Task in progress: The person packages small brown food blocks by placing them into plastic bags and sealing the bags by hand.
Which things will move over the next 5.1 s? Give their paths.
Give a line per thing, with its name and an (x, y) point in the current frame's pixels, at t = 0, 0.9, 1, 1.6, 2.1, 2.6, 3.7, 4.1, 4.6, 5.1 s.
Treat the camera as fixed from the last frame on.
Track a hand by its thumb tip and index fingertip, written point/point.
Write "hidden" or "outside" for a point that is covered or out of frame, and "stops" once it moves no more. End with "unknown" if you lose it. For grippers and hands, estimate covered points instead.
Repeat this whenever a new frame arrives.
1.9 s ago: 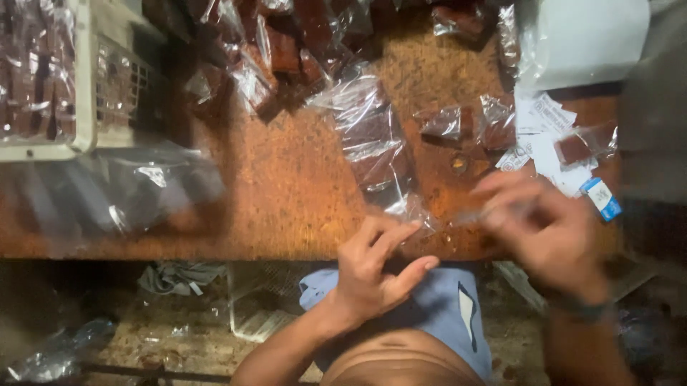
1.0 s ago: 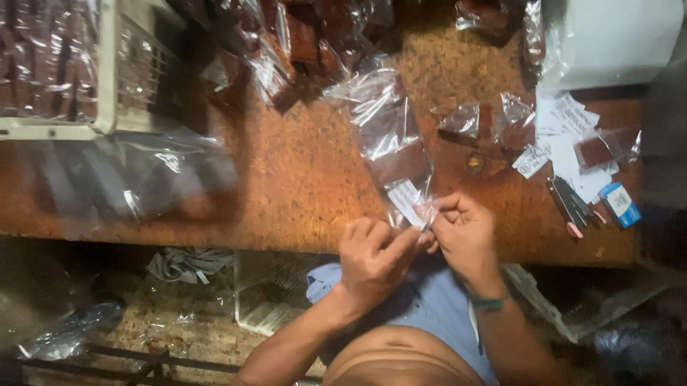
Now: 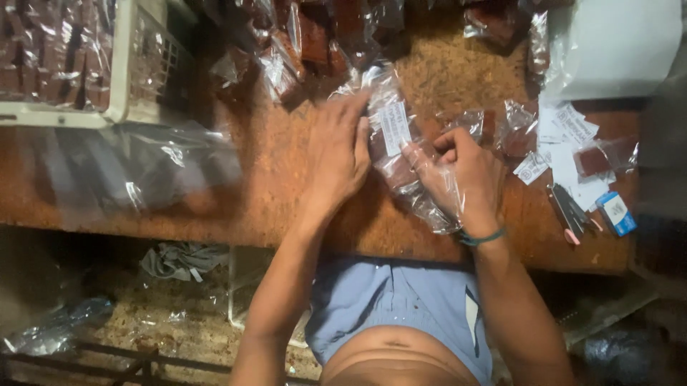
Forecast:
clear plastic bag of brown blocks: (399, 150) (411, 135) (405, 139) (400, 123) (400, 123) (400, 123) (395, 131) (391, 135) (397, 138) (400, 132)
white printed paper label: (394, 128) (396, 97) (396, 97) (396, 97) (396, 97) (396, 97) (393, 102) stops
wrapped brown block: (489, 19) (489, 19) (489, 19) (396, 146) (388, 134) (414, 159) (431, 243) (438, 269) (434, 230) (496, 216)
wrapped brown block: hidden hidden hidden outside (509, 67) (457, 143) (438, 248) (444, 274) (471, 249) (500, 223)
left hand: (365, 122)/(370, 96) (424, 145)/(401, 93) (419, 146)/(401, 92) (404, 153)/(391, 112) (366, 151)/(371, 122) (409, 186)/(395, 142) (400, 204)/(377, 173) (395, 200)/(373, 165) (421, 212)/(421, 204) (422, 205)/(421, 192)
right hand: (405, 148)/(435, 149) (448, 183)/(437, 154) (493, 101)/(489, 86) (415, 152)/(403, 136) outside (455, 182)/(468, 169) (442, 245)/(420, 211) (443, 269)/(412, 223) (428, 263)/(450, 235) (504, 248)/(523, 171)

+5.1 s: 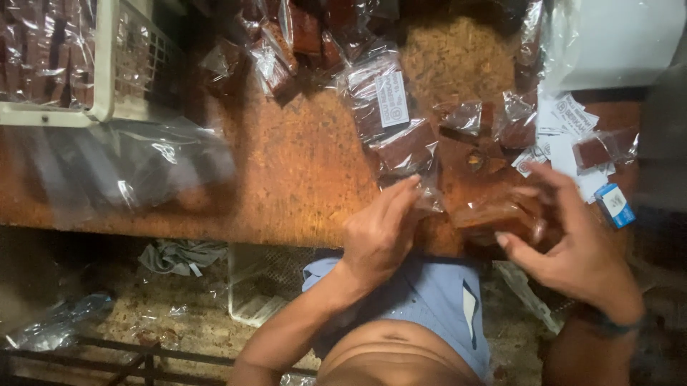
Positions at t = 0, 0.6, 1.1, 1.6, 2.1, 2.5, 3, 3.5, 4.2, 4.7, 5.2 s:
clear plastic bag of brown blocks: (393, 129) (396, 132) (391, 132) (392, 134) (394, 136) (391, 136) (388, 134) (377, 131) (377, 134) (387, 139) (389, 138)
white printed paper label: (392, 99) (395, 101) (390, 100) (388, 101) (386, 97) (380, 94) (378, 96) (375, 96) (368, 100) (377, 102) (384, 104)
wrapped brown block: (492, 212) (460, 240) (438, 216) (431, 190) (419, 180) (411, 180) (400, 176) (390, 172) (390, 172) (396, 169) hidden
wrapped brown block: (496, 220) (467, 246) (444, 220) (436, 194) (423, 184) (414, 184) (403, 180) (393, 176) (392, 175) (398, 172) hidden
left hand: (417, 202)/(416, 189) (415, 222)/(435, 198) (411, 210)/(418, 177) (404, 216)/(393, 213) (415, 226)/(405, 232) (417, 219)/(368, 158) (450, 222)/(395, 147) (408, 219)/(418, 215) (407, 210)/(404, 210) (362, 90)/(358, 53) (395, 125)/(375, 74)
right hand: (500, 244)/(520, 166) (477, 236)/(451, 213) (451, 215)/(448, 194) (438, 212)/(440, 184) (423, 216)/(416, 205) (451, 203)/(479, 186) (415, 195)/(440, 122) (406, 181)/(424, 141) (402, 195)/(390, 146) (420, 180)/(391, 96) (403, 173)/(402, 145)

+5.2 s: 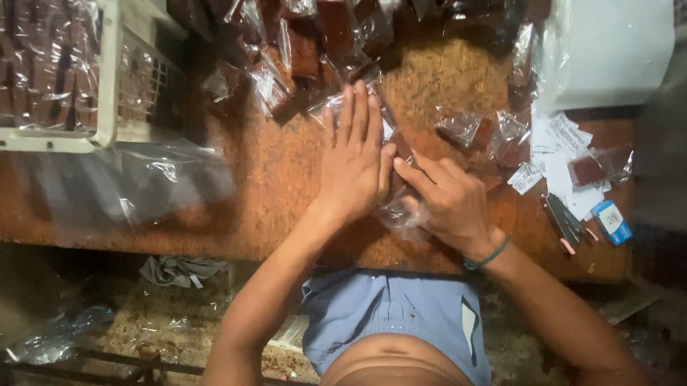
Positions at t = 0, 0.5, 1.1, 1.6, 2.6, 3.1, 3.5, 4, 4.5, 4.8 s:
white printed paper label: (381, 123) (366, 88) (370, 98) (370, 98) (369, 96) (369, 99) (371, 98) (369, 102) (366, 102) (369, 107)
wrapped brown block: hidden hidden hidden hidden (385, 173) (389, 174) (393, 173) stops
wrapped brown block: (522, 59) (522, 59) (411, 186) (397, 169) (415, 231) (423, 257) (423, 221) (418, 213) (413, 207) (413, 204)
wrapped brown block: (464, 130) (464, 130) (464, 130) (486, 142) (445, 223) (426, 259) (424, 228) (419, 218) (415, 213) (414, 209)
left hand: (392, 143)/(372, 93) (421, 184)/(391, 114) (417, 194)/(417, 175) (388, 191)/(392, 161) (397, 232)/(406, 187) (391, 256)/(391, 224) (394, 240)/(383, 253) (407, 263)/(397, 269) (415, 270)/(394, 253) (435, 260)/(429, 256)
right hand: (401, 189)/(399, 163) (476, 177)/(464, 143) (443, 174)/(431, 155) (526, 119)/(514, 106) (456, 193)/(465, 152) (429, 248)/(415, 219) (431, 243)/(436, 202) (415, 255)/(401, 238) (423, 220)/(426, 190) (425, 213)/(437, 181)

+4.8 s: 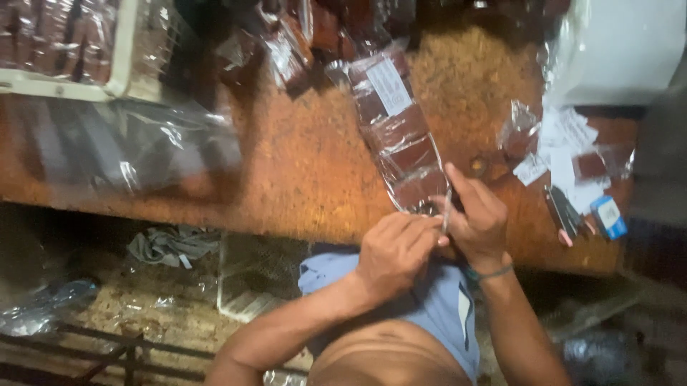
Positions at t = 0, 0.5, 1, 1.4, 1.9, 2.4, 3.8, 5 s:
clear plastic bag of brown blocks: (399, 134) (431, 146) (475, 198) (483, 217) (488, 220) (492, 206) (475, 210) (451, 210)
left hand: (444, 241)/(437, 237) (478, 247)/(469, 201) (476, 209)/(460, 179) (486, 233)/(499, 182) (475, 213)/(503, 229) (488, 209)/(511, 170) (511, 179)/(518, 161) (490, 170)/(469, 165)
right hand: (433, 198)/(448, 167) (517, 169)/(488, 153) (562, 234)/(572, 196) (503, 275)/(479, 201) (501, 246)/(479, 215) (553, 249)/(586, 188) (519, 157)/(513, 174) (501, 178)/(497, 169)

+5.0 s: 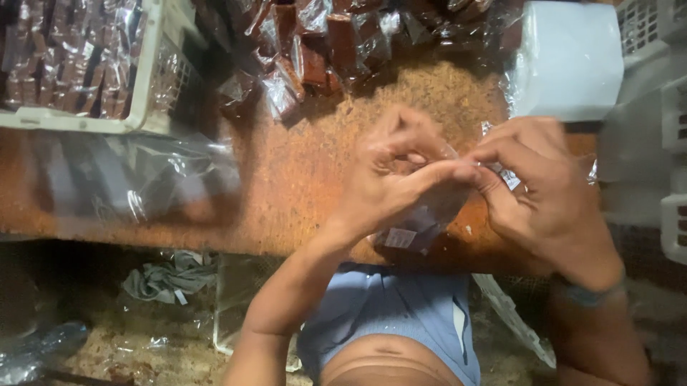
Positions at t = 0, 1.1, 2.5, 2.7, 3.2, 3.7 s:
clear plastic bag of brown blocks: (429, 204) (430, 189) (452, 206) (458, 203) (423, 186) (398, 174)
black and pink stapler: hidden (541, 213) (524, 154) (531, 149) (535, 139) (524, 171)
left hand: (456, 164)/(440, 163) (428, 144)/(426, 154) (487, 164)/(483, 157) (488, 160)/(484, 159) (426, 199)/(412, 170) (354, 140)/(350, 102)
right hand: (470, 175)/(466, 168) (526, 182)/(546, 180) (568, 103)/(518, 138) (552, 92)/(521, 144) (515, 106)/(529, 111) (467, 171)/(459, 116)

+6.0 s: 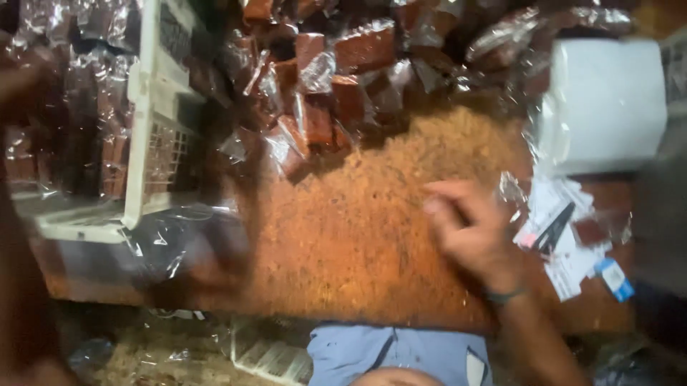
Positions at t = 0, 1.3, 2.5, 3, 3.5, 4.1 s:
empty clear plastic bag: hidden (364, 259) (348, 245) (336, 219) (316, 251) (320, 236)
left hand: (64, 64)/(48, 47) (416, 278)/(432, 235) (408, 303)/(366, 305) (367, 257)/(367, 264) (386, 304)/(380, 305) (382, 294)/(397, 276)
right hand: (437, 202)/(435, 197) (408, 255)/(405, 253) (427, 105)/(433, 61) unknown

